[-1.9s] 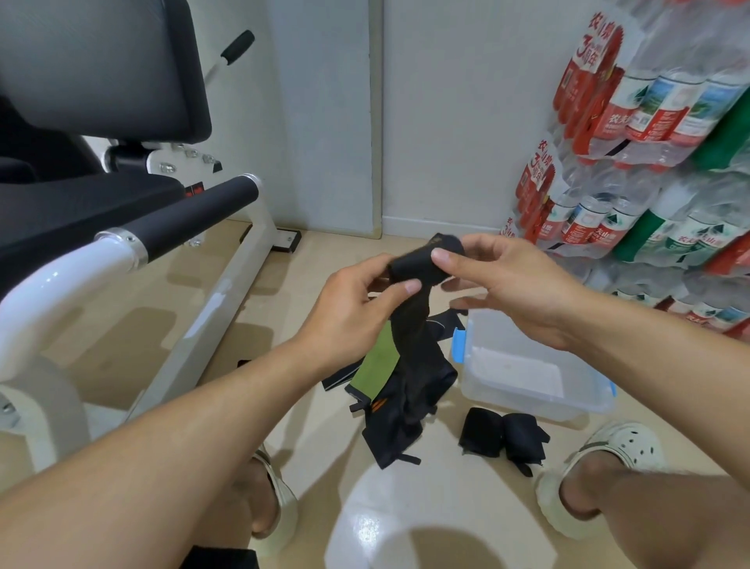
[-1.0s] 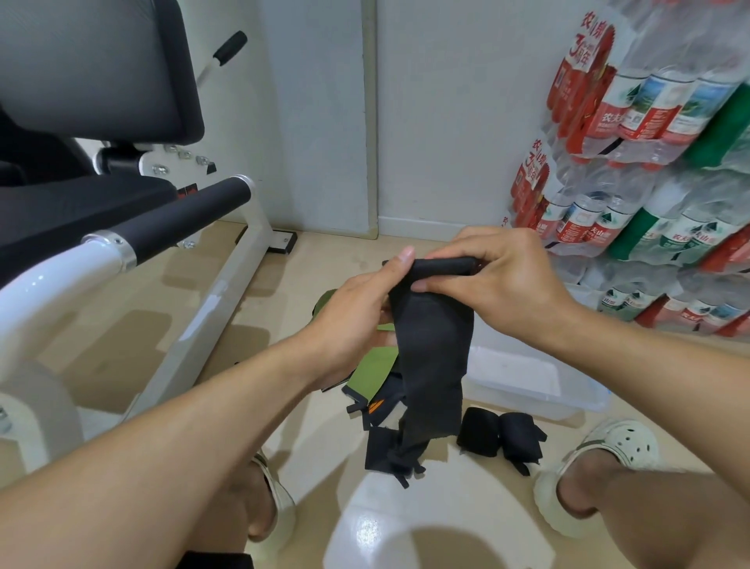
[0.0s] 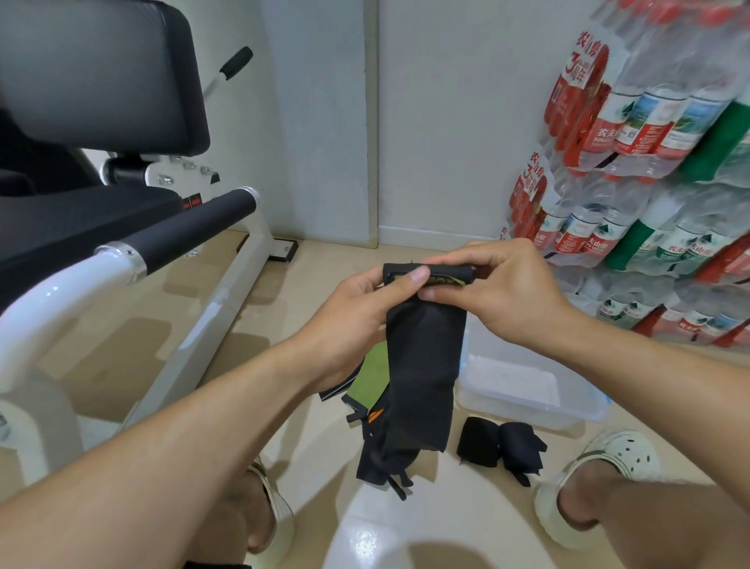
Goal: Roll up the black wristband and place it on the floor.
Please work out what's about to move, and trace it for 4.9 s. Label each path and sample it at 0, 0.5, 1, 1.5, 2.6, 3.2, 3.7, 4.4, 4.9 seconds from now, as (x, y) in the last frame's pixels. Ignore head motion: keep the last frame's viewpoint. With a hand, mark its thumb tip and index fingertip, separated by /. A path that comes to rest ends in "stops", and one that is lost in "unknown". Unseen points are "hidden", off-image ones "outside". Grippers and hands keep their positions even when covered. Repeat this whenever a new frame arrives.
black wristband with yellow XUEYING lettering: (424, 328) (410, 326) (413, 328) (416, 329) (412, 322) (411, 324) (409, 323) (406, 326) (408, 334)
left hand: (420, 273)/(438, 274) (404, 273)/(413, 261) (407, 286)/(410, 261) (408, 265)/(429, 275) (403, 266)/(414, 275) (403, 283)/(410, 278) (404, 313)/(401, 268) (397, 259)/(427, 287) (395, 294)/(417, 297)
right hand: (421, 289)/(420, 257) (425, 305)/(412, 253) (425, 294)/(417, 261) (422, 294)/(413, 259) (422, 287)/(423, 259) (423, 299)/(418, 267) (427, 301)/(414, 268) (414, 300)/(413, 270) (431, 303)/(408, 284)

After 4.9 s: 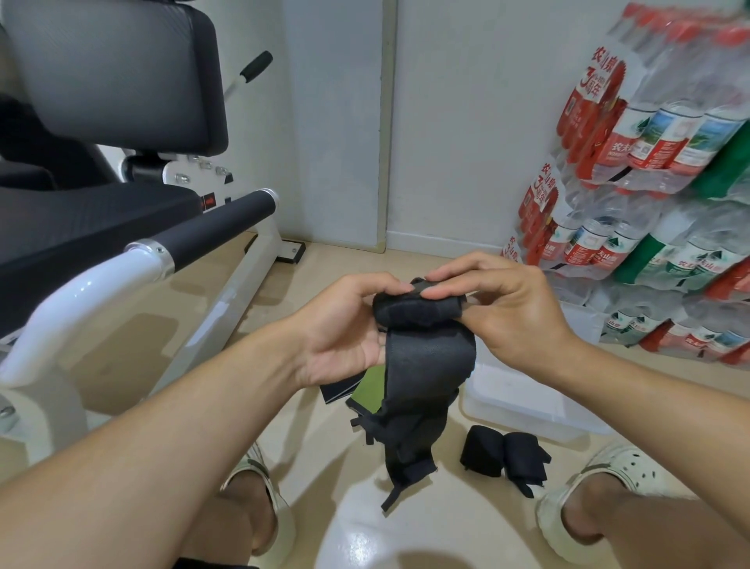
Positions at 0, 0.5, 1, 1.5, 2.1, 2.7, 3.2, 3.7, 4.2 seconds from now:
black wristband with yellow XUEYING lettering: (424, 340) (417, 321) (423, 328) (421, 334) (412, 327) (419, 321) (420, 310) (430, 326) (421, 303)
left hand: (413, 299)/(433, 303) (413, 313)/(414, 270) (423, 313)/(423, 284) (415, 279)/(436, 290) (417, 315)/(415, 271) (415, 279)/(433, 295) (419, 303)/(416, 278) (418, 329)/(409, 261) (415, 309)/(411, 282)
right hand: (447, 309)/(427, 290) (444, 284)/(430, 263) (434, 303)/(432, 264) (433, 314)/(426, 270) (432, 293)/(408, 288) (433, 314)/(425, 262) (457, 289)/(428, 258) (437, 296)/(425, 273) (438, 311)/(431, 261)

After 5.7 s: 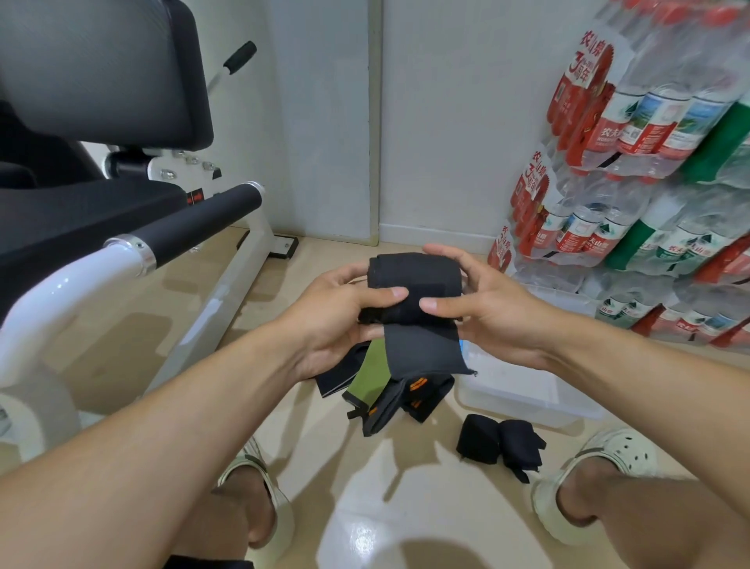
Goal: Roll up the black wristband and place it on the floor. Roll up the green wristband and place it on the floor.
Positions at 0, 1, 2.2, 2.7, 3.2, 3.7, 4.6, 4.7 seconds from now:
black wristband with yellow XUEYING lettering: (416, 299) (419, 292) (437, 308) (518, 391) (567, 453) (549, 452) (551, 435) (549, 452)
left hand: (404, 298)/(401, 274) (424, 305)/(409, 284) (429, 290)/(411, 301) (508, 375)/(488, 343) (498, 404)/(487, 368) (503, 400)/(492, 371) (450, 370)/(438, 342) (437, 363)/(425, 335)
right hand: (420, 306)/(417, 253) (423, 285)/(418, 262) (433, 306)/(428, 304) (509, 385)/(517, 385) (561, 450)/(584, 453) (562, 447)/(563, 449) (549, 455)/(536, 442) (520, 443)/(506, 437)

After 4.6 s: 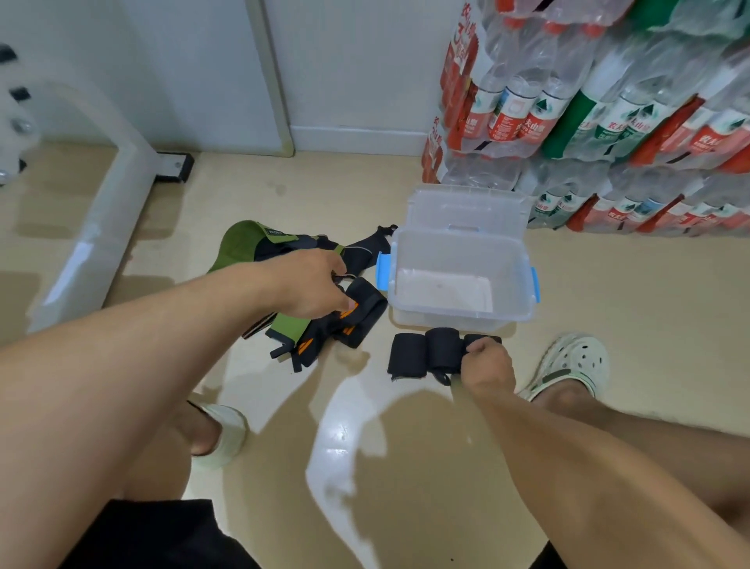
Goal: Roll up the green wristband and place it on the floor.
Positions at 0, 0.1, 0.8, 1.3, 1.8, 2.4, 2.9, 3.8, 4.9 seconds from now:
black wristband with yellow XUEYING lettering: (480, 344) (479, 360) stops
green wristband with black velcro: (289, 327) (289, 327) (285, 282) (267, 274) (245, 222) (201, 198) (248, 226) (204, 202) (189, 211)
green wristband with black velcro: (240, 243) (240, 243) (240, 243) (240, 243) (256, 243) (214, 341) (247, 343) (250, 352) (289, 306)
black wrist wrap with thumb loop: (273, 262) (273, 262) (273, 262) (276, 274) (280, 299) (248, 299) (265, 340) (261, 339) (312, 450)
left hand: (355, 299)/(344, 266) (338, 292)/(328, 259) (210, 259)/(212, 232) (224, 246)/(229, 217) (248, 267)/(242, 217) (260, 220)/(260, 246) (275, 258)/(288, 243) (256, 212)/(242, 231) (268, 182)/(220, 179)
right hand: (478, 362)/(467, 351) (450, 356)/(436, 353) (297, 293)/(319, 285) (290, 276)/(294, 282) (308, 230)/(302, 234) (297, 189)/(298, 192) (299, 219)/(309, 210) (306, 289)/(293, 287) (311, 234)/(298, 205)

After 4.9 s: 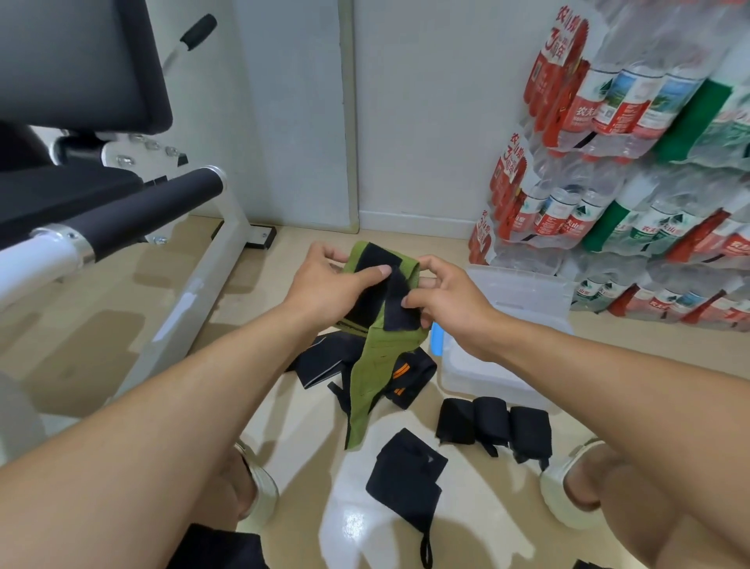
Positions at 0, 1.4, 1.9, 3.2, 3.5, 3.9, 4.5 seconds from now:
green wristband with black velcro: (373, 285) (338, 301) (363, 335) (361, 341) (383, 330) (399, 287) (361, 316)
green wristband with black velcro: (380, 358) (419, 338) (445, 368) (442, 374) (454, 359) (437, 365) (444, 358)
left hand: (386, 264)/(348, 258) (330, 248)/(328, 262) (398, 285)/(366, 298) (392, 289)/(382, 284) (371, 316)/(365, 304) (377, 259)/(377, 267) (376, 254)/(366, 234)
right hand: (408, 302)/(401, 280) (418, 250)/(419, 265) (386, 305)/(391, 309) (374, 315)/(386, 311) (419, 263)/(428, 267) (402, 265)/(405, 271) (391, 275)/(393, 285)

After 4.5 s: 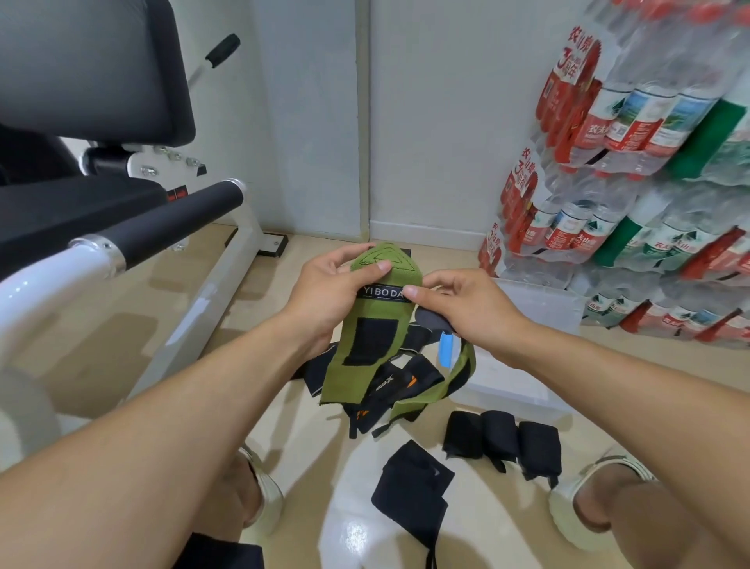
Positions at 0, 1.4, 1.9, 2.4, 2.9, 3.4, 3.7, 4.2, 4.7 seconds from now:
green wristband with black velcro: (373, 326) (384, 329) (383, 329) (369, 319) (402, 310) (380, 317) (374, 281) (380, 276) (379, 314)
green wristband with black velcro: (455, 371) (450, 372) (449, 372) (475, 372) (450, 378) (436, 370) (412, 373) (418, 374) (420, 375)
left hand: (389, 266)/(379, 246) (393, 270)/(390, 266) (393, 275)/(386, 256) (373, 261)/(353, 236) (410, 291)/(379, 287) (362, 266)/(362, 268) (373, 279)/(366, 261) (371, 264)/(368, 247) (398, 297)/(403, 297)
right hand: (403, 287)/(405, 297) (409, 274)/(409, 275) (410, 275)/(407, 274) (424, 277)/(422, 278) (434, 258)/(428, 265) (424, 266)/(419, 270) (414, 282)/(415, 287) (413, 283)/(414, 289) (418, 277)/(416, 279)

